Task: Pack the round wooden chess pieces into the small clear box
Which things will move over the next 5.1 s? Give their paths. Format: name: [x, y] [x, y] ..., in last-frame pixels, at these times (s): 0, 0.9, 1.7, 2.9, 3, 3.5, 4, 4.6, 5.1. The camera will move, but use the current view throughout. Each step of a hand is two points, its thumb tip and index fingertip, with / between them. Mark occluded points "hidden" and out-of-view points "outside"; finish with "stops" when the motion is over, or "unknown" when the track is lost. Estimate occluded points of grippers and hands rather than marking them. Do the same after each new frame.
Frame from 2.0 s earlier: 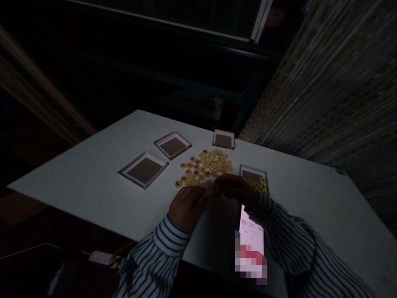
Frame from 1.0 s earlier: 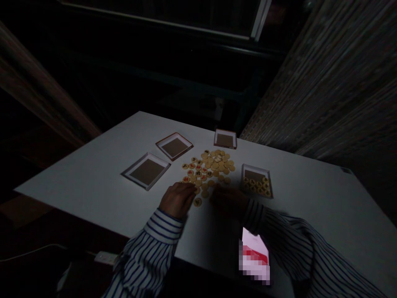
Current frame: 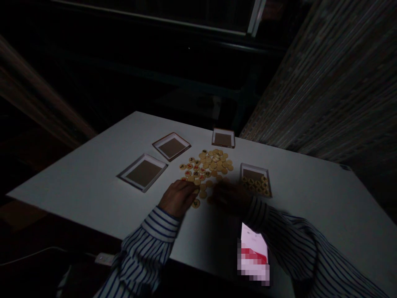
round wooden chess piece, black character: hidden [182, 189] hidden [179, 184] [181, 182] [183, 182] [183, 181] [191, 179] [208, 177]
left hand: [197, 195]/[200, 189] [183, 188]/[184, 187] [171, 187]/[171, 185] [175, 188]/[176, 182] [177, 188]/[179, 181] [184, 187]/[184, 179] [184, 186]/[182, 176] [192, 186]/[191, 176] [208, 183]/[206, 172]
right hand: [213, 200]/[215, 197] [187, 194]/[185, 189] [186, 201]/[188, 200] [184, 183]/[184, 179] [184, 181]/[185, 177] [184, 179]/[186, 177] [196, 169]/[196, 169] [224, 159]/[221, 157] [244, 158]/[240, 155]

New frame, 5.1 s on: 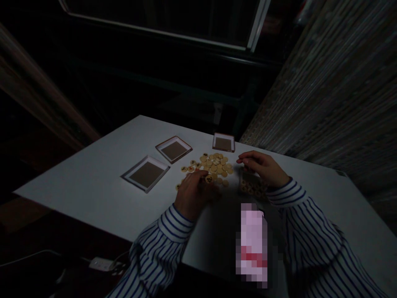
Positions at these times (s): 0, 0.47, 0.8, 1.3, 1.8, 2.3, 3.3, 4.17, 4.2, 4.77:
round wooden chess piece, black character: [209, 179] [225, 178] [229, 178] [236, 177] [244, 176] [250, 172] hidden hidden hidden hidden
left hand: [210, 184]/[208, 174] [227, 184]/[225, 175] [232, 183]/[231, 173] [239, 182]/[238, 172] [248, 181]/[248, 171] [254, 176]/[252, 167] [254, 178]/[252, 174] [253, 175]/[254, 174] stops
right hand: [243, 160]/[240, 158] [256, 165]/[251, 163] [257, 167]/[252, 165] [256, 172]/[254, 172] [254, 175]/[252, 174] [260, 172]/[257, 169] [258, 172]/[256, 172] [259, 175]/[254, 171] stops

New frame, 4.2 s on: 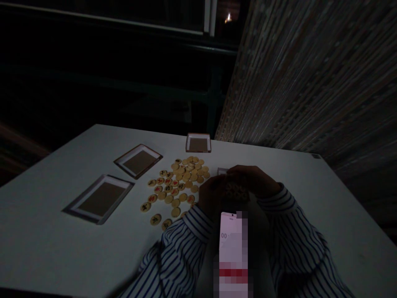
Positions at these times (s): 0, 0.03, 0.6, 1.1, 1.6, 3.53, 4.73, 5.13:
left hand: [227, 181]/[229, 177] [226, 180]/[228, 177] [226, 179]/[228, 177] [225, 179]/[226, 176] [223, 178]/[225, 175] [222, 185]/[221, 179] stops

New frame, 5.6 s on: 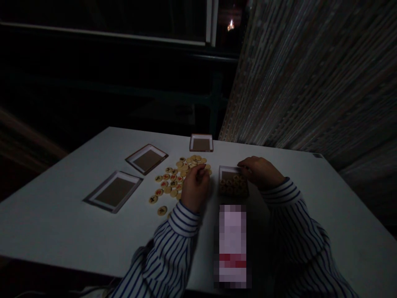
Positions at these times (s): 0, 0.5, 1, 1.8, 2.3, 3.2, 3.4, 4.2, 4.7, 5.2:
round wooden chess piece, red character: hidden [196, 202] hidden hidden hidden [169, 202] [158, 201] [162, 199] hidden hidden
left hand: [207, 173]/[206, 166] [160, 203]/[159, 192] [171, 219]/[174, 210] [164, 213]/[166, 200] [163, 211]/[167, 197] [171, 208]/[172, 199] [162, 205]/[163, 196] [163, 198]/[163, 202] [163, 200]/[164, 204] [178, 202]/[179, 195]
right hand: [243, 169]/[238, 167] [220, 188]/[213, 183] [191, 202]/[192, 199] [177, 210]/[181, 204] [180, 201]/[183, 201] [171, 198]/[174, 203] [175, 197]/[177, 200] [189, 190]/[190, 191] stops

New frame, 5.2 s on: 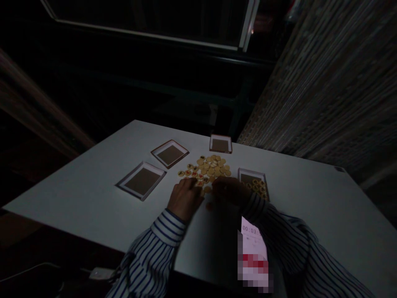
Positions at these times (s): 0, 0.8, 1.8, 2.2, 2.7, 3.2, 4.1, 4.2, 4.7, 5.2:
round wooden chess piece, red character: hidden hidden [194, 182] [198, 186] [199, 190] hidden hidden hidden hidden hidden
left hand: [202, 198]/[202, 191] [204, 197]/[204, 191] [193, 182]/[195, 177] [197, 184]/[197, 181] [198, 188]/[198, 189] [185, 185]/[184, 184] [184, 187]/[185, 186] [184, 187]/[185, 186] [186, 187]/[187, 183] [202, 192]/[203, 182]
right hand: [215, 190]/[214, 190] [215, 191]/[214, 191] [213, 188]/[212, 190] [206, 189]/[204, 186] [199, 194]/[196, 189] [204, 196]/[207, 197] [207, 194]/[210, 193] [206, 196]/[209, 193] [208, 192]/[208, 191] [208, 183]/[208, 183]

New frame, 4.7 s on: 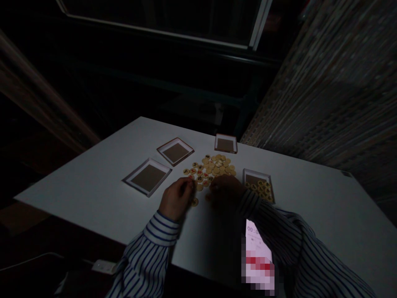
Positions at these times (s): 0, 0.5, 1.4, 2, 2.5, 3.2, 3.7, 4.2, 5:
left hand: [193, 185]/[194, 181] [209, 190]/[210, 180] [210, 189]/[210, 179] [207, 183]/[206, 180] [194, 184]/[193, 179] [195, 190]/[195, 185] [196, 183]/[196, 182] [196, 183]/[197, 181] [193, 172]/[193, 170]
right hand: [213, 191]/[213, 189] [215, 182]/[214, 182] [214, 183]/[212, 179] [211, 187]/[206, 177] [214, 189]/[209, 183] [215, 191]/[213, 185] [213, 189]/[211, 182] stops

